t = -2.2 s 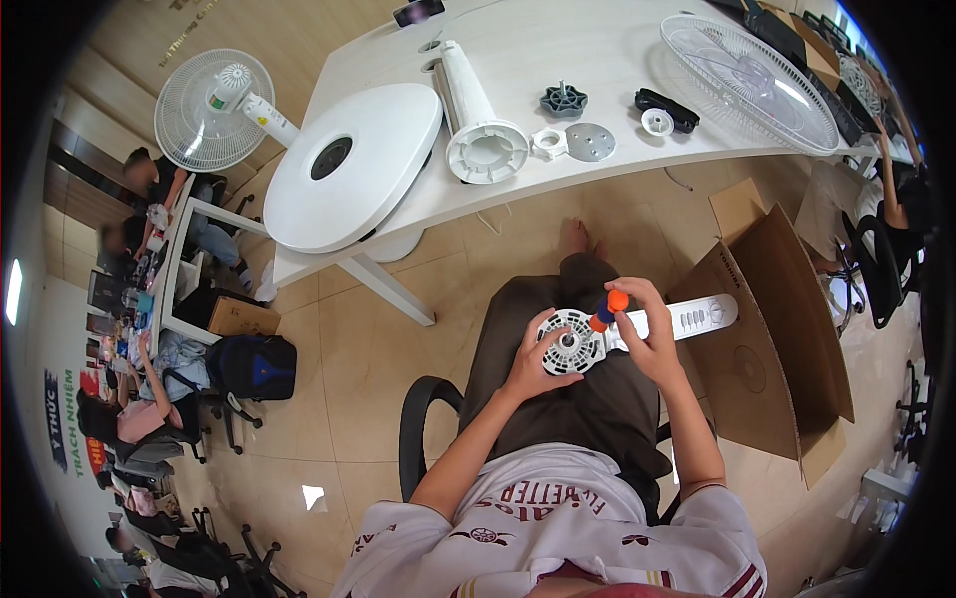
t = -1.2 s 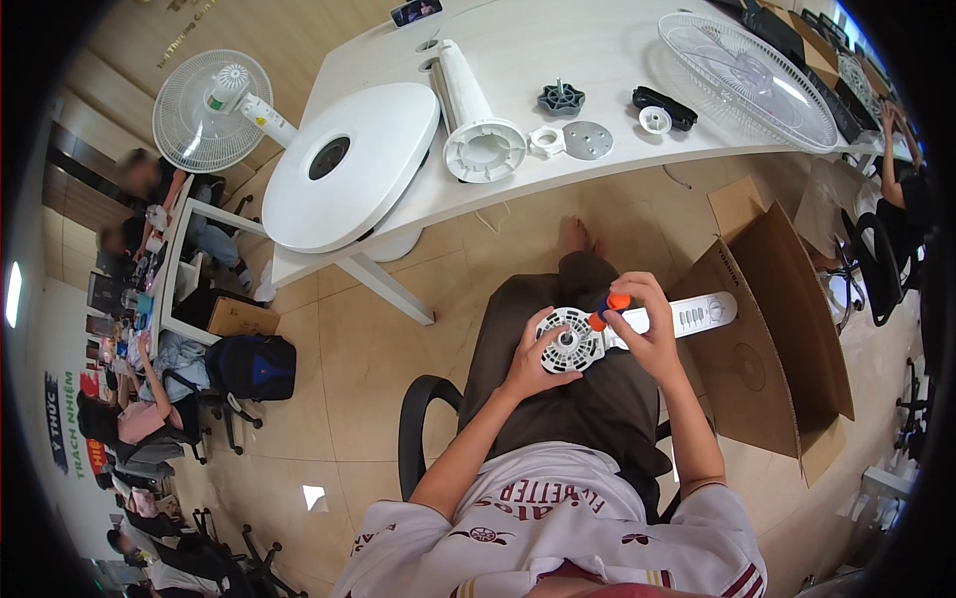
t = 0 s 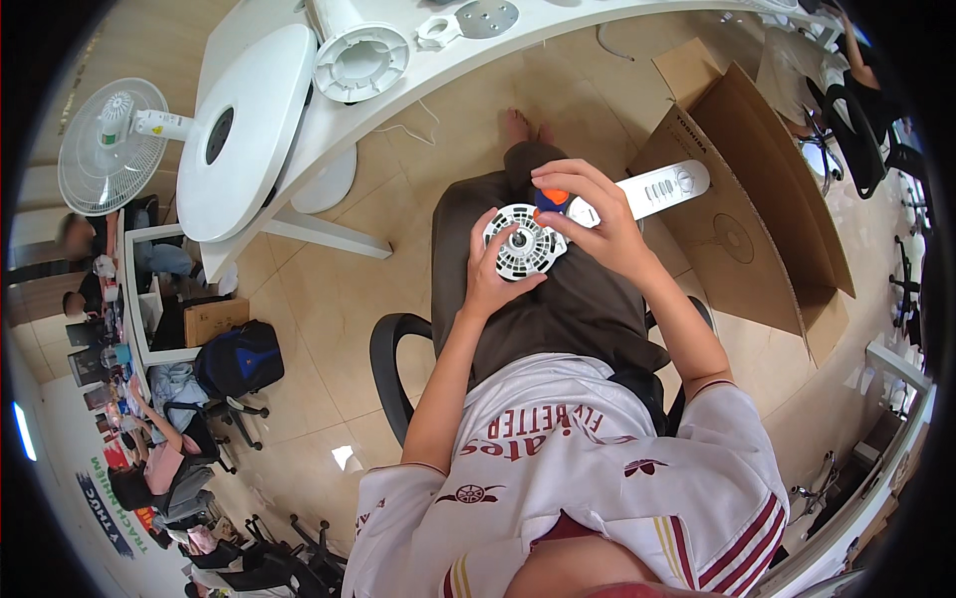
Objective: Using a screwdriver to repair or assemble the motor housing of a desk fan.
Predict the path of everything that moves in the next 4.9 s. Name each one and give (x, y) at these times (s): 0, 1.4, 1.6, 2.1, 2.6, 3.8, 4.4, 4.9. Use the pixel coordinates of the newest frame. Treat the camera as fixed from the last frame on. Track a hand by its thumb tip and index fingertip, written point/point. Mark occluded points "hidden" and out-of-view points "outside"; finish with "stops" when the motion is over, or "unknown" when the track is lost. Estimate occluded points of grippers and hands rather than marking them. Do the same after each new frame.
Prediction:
right hand: (546, 217)/(538, 181) (555, 210)/(550, 173) (550, 208)/(545, 173) (541, 224)/(532, 195) (551, 223)/(535, 191) (551, 214)/(551, 184) (561, 208)/(554, 181) (561, 201)/(552, 175)

